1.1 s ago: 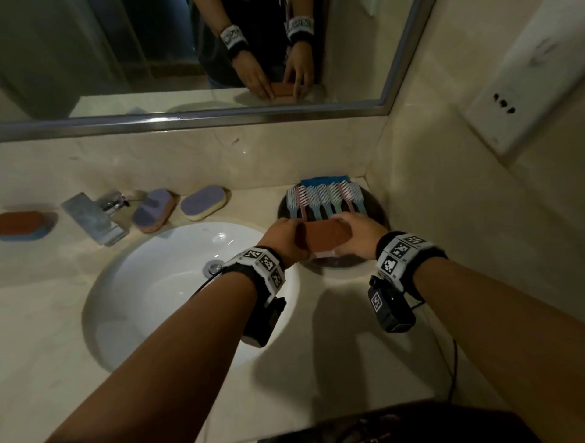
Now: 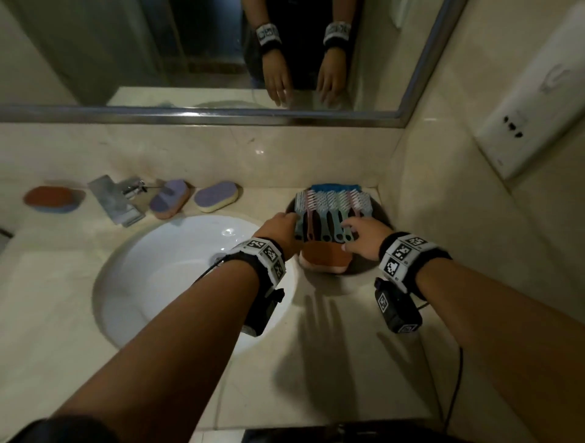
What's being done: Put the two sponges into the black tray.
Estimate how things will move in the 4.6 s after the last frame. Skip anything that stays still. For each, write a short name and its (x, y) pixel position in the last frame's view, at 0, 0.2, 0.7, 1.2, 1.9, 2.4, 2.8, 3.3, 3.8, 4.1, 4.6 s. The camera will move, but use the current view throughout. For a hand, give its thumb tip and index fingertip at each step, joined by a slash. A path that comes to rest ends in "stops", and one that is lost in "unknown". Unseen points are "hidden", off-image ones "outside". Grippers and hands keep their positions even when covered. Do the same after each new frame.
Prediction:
orange and blue sponge: (51, 198) (51, 198) (51, 198) (51, 198) (51, 198) (51, 197) (64, 200) (33, 194) outside (4, 179) (203, 249)
left hand: (303, 241)/(296, 219) (273, 223)/(263, 192) (121, 194)/(91, 150) outside outside (16, 205)/(25, 186) (35, 206)/(44, 185) (3, 207)/(7, 184) outside outside (157, 286)/(164, 230)
right hand: (340, 245)/(341, 223) (323, 218)/(321, 195) (210, 164)/(198, 125) outside (17, 201)/(26, 181) (44, 208)/(56, 188) (54, 210)/(71, 189) (19, 210)/(38, 186) outside outside/(5, 162) (182, 291)/(211, 227)

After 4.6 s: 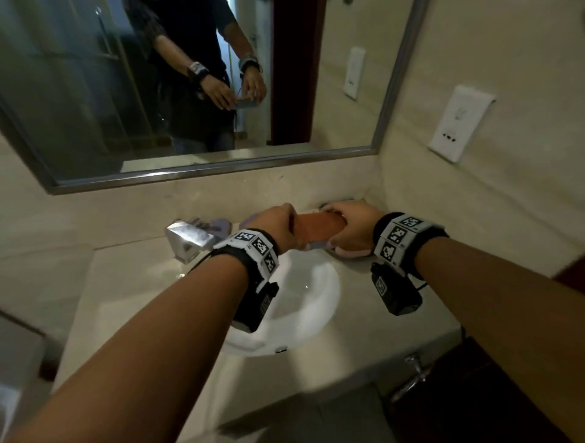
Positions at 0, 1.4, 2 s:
orange and blue sponge: (318, 227) (376, 226) (371, 239)
left hand: (311, 247)/(295, 219) (373, 240)/(360, 227) (357, 250)/(348, 236)
right hand: (326, 245)/(323, 212) (383, 234)/(374, 217) (377, 240)/(367, 228)

